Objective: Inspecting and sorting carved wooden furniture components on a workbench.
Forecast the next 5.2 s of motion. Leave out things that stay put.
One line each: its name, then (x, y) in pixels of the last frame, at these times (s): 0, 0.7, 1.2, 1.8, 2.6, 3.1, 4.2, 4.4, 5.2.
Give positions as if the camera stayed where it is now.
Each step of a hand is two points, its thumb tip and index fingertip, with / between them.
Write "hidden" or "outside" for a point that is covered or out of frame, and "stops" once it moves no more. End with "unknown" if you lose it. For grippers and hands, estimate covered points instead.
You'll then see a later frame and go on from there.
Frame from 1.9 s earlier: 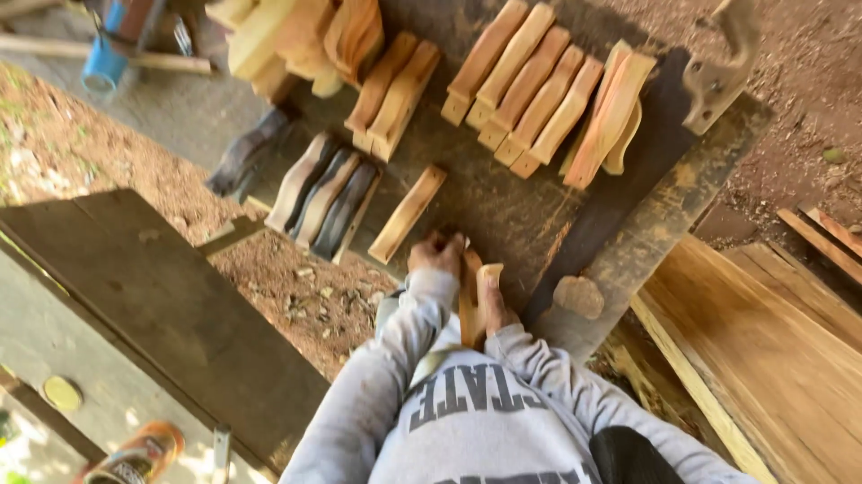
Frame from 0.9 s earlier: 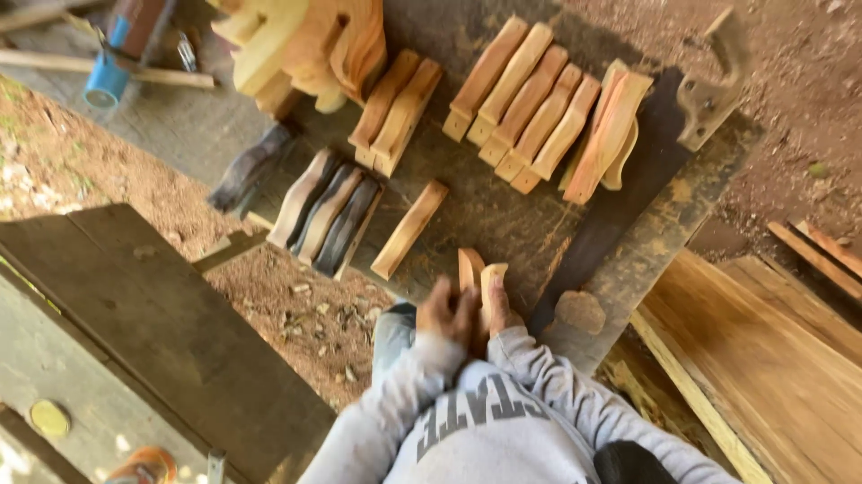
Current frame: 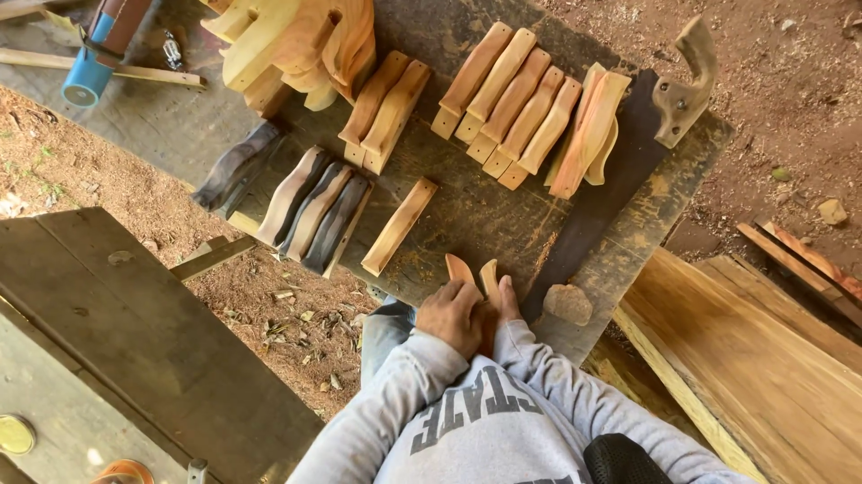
reddish carved wooden hook piece: (480, 296) (490, 322) (482, 310) (480, 296) (475, 294) (471, 299) (477, 294) (477, 288) (483, 307)
left hand: (490, 304)/(478, 306) (478, 288)/(468, 292) (459, 309)/(450, 316) (466, 283)/(453, 292) (451, 276)/(442, 291) (444, 271)/(436, 282) (440, 276)/(436, 283) (460, 296)/(449, 305) (438, 265)/(429, 273)
right hand: (510, 283)/(478, 288) (499, 289)/(478, 291) (466, 323)/(476, 312) (451, 323)/(467, 299) (457, 321)/(479, 297) (464, 319)/(487, 291) (453, 323)/(475, 301) (453, 320)/(475, 301) (466, 316)/(476, 297)

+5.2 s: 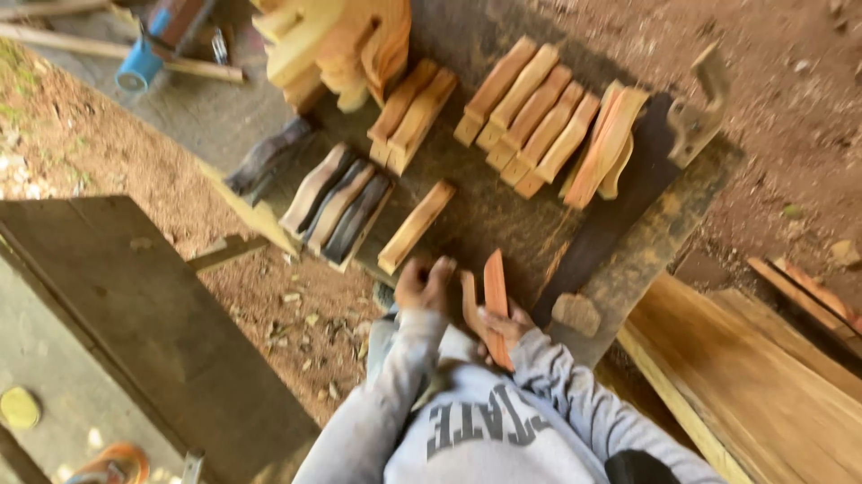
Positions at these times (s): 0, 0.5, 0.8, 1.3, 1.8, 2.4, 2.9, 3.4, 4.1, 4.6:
small folded piece of sandpaper: (462, 285) (464, 283) (465, 284) (466, 286) (464, 286) (459, 284) (458, 299) (461, 285) (433, 345) (444, 330)
left hand: (453, 260)/(443, 267) (471, 277)/(460, 286) (471, 281)/(456, 288) (471, 284)/(459, 292) (469, 277)/(454, 285) (463, 281)/(450, 292) (451, 300)/(447, 303) (458, 284)/(447, 291) (415, 317)/(445, 302) (434, 326)/(433, 311)
right hand: (475, 313)/(486, 297) (478, 308)/(492, 306) (481, 312)/(497, 309) (484, 311)/(498, 304) (486, 310)/(507, 304) (484, 311)/(501, 303) (487, 313)/(503, 306) (487, 316)/(507, 308) (481, 319)/(498, 293) (459, 337)/(458, 334)

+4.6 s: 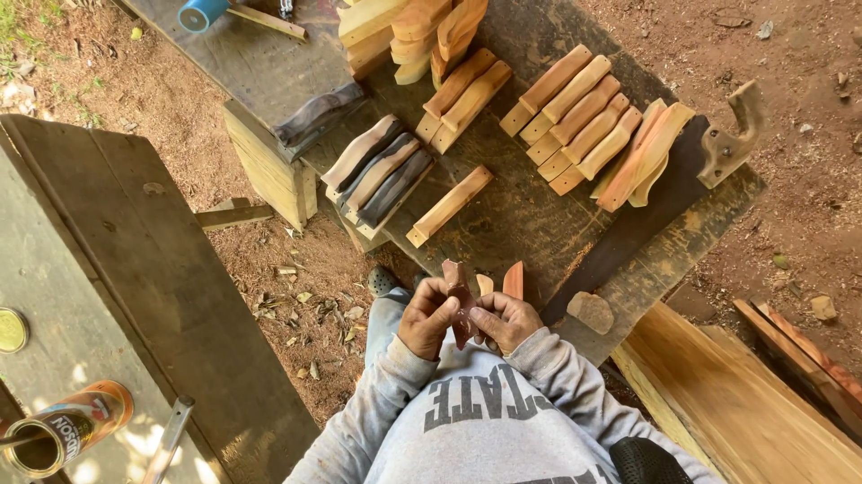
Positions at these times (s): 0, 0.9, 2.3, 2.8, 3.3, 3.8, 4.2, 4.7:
reddish carved wooden hook piece: (506, 293) (515, 291) (507, 317) (506, 311) (506, 307) (507, 301) (507, 298) (507, 318)
small folded piece of sandpaper: (459, 304) (468, 304) (471, 286) (479, 283) (480, 271) (477, 270) (479, 281) (486, 278)
left hand: (451, 298)/(450, 286) (472, 300)/(469, 296) (458, 301)/(459, 302) (477, 307)/(487, 283) (477, 296)/(488, 277) (480, 285)/(479, 280) (472, 291)/(471, 289) (483, 275)/(474, 278)
right hand: (474, 312)/(472, 310) (486, 293)/(479, 292) (486, 275)/(485, 265) (500, 305)/(517, 297) (489, 301)/(505, 297) (493, 297)/(510, 293) (503, 310)/(511, 303) (495, 304)/(513, 301)

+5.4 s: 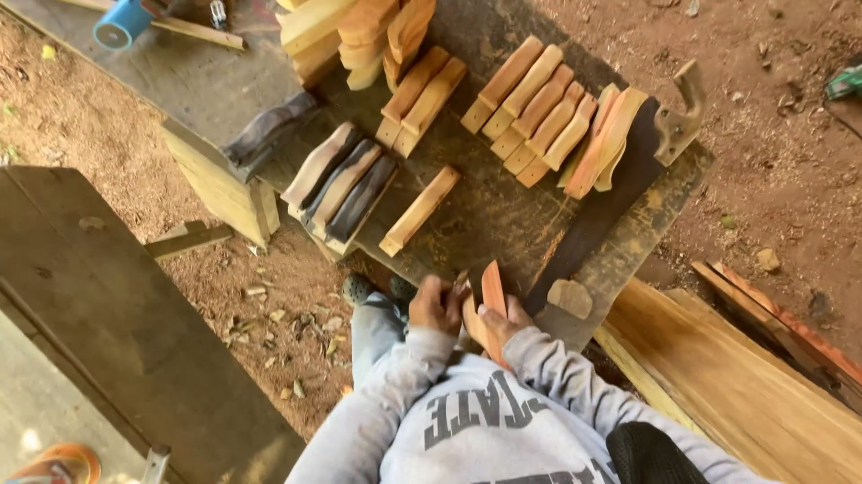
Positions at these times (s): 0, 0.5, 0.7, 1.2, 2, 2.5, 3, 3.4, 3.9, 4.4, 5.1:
reddish carved wooden hook piece: (490, 312) (489, 309) (491, 316) (486, 311) (489, 311) (486, 317) (485, 308) (488, 318) (490, 303) (484, 307) (473, 296)
small folded piece of sandpaper: (461, 284) (456, 284) (437, 264) (451, 290) (452, 292) (430, 271) (453, 292) (467, 307) (473, 302) (419, 290) (462, 245)
left hand: (459, 285)/(451, 290) (456, 284)/(449, 290) (438, 265)/(430, 266) (451, 284)/(446, 290) (457, 291)/(448, 300) (435, 271)/(426, 277) (460, 283)/(444, 291) (476, 298)/(460, 299) (480, 294)/(466, 296) (429, 289)/(424, 301) (471, 248)/(454, 251)
right hand: (481, 308)/(493, 304) (479, 301)/(491, 294) (478, 305)/(501, 296) (468, 306)/(489, 297) (474, 307)/(492, 299) (471, 310)/(501, 301) (478, 304)/(492, 298) (467, 335)/(479, 301) (467, 326)/(482, 295) (469, 336)/(484, 289) (466, 330)/(481, 291)

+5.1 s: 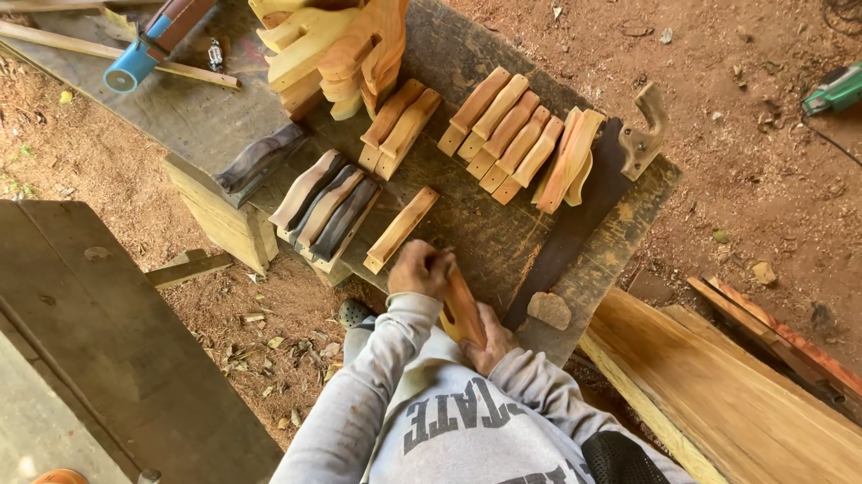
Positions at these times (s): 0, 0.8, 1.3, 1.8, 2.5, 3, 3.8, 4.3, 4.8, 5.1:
reddish carved wooden hook piece: (461, 305) (466, 311) (475, 308) (472, 272) (479, 285) (472, 313) (450, 315) (463, 309) (466, 306) (470, 304)
small folded piece of sandpaper: (443, 257) (441, 275) (455, 268) hidden hidden (463, 306) (426, 301) (413, 304) (417, 305) (425, 305)
left hand: (453, 259)/(436, 263) (446, 267)/(441, 270) (468, 270)/(451, 274) (502, 310)/(488, 310) (509, 325)/(515, 296) (481, 307)/(477, 284) (428, 286)/(428, 290) (417, 297)/(412, 309) (420, 298)/(412, 309) (431, 298)/(419, 310)
right hand: (455, 339)/(468, 300) (461, 339)/(469, 298) (487, 295)/(469, 288) (492, 266)/(471, 278) (513, 270)/(469, 288) (449, 342)/(479, 282) (448, 331)/(438, 305) (450, 329)/(449, 306) (448, 323)/(448, 294) (444, 308)/(452, 299)

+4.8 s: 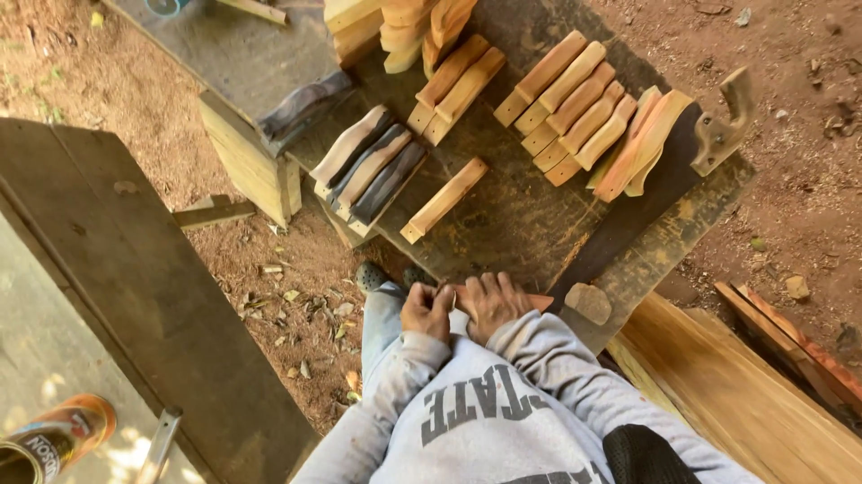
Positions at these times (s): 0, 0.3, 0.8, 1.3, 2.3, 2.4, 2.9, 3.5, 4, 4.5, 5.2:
reddish carved wooden hook piece: (493, 298) (498, 297) (494, 299) (477, 293) (481, 290) (481, 291) (479, 287) (480, 292) (484, 306) (491, 314) (506, 320)
small folded piece of sandpaper: (444, 290) (454, 292) (429, 283) (416, 296) (445, 277) (437, 283) (445, 278) (463, 283) (447, 280) (437, 265) (477, 255)
left hand: (449, 283)/(439, 293) (461, 286)/(447, 296) (434, 278)/(426, 289) (424, 294)/(418, 309) (451, 275)/(440, 285) (448, 280)/(437, 292) (456, 277)/(436, 286) (464, 278)/(447, 283) (450, 277)/(442, 289) (442, 262)/(439, 276) (488, 252)/(476, 268)
right hand: (472, 312)/(476, 284) (471, 297)/(480, 290) (475, 312)/(481, 283) (476, 309)/(476, 282) (471, 307)/(483, 277) (471, 306)/(484, 275) (471, 304)/(483, 269) (475, 307)/(483, 272) (461, 315)/(462, 290) (494, 274)/(485, 287) (510, 281)/(501, 291)

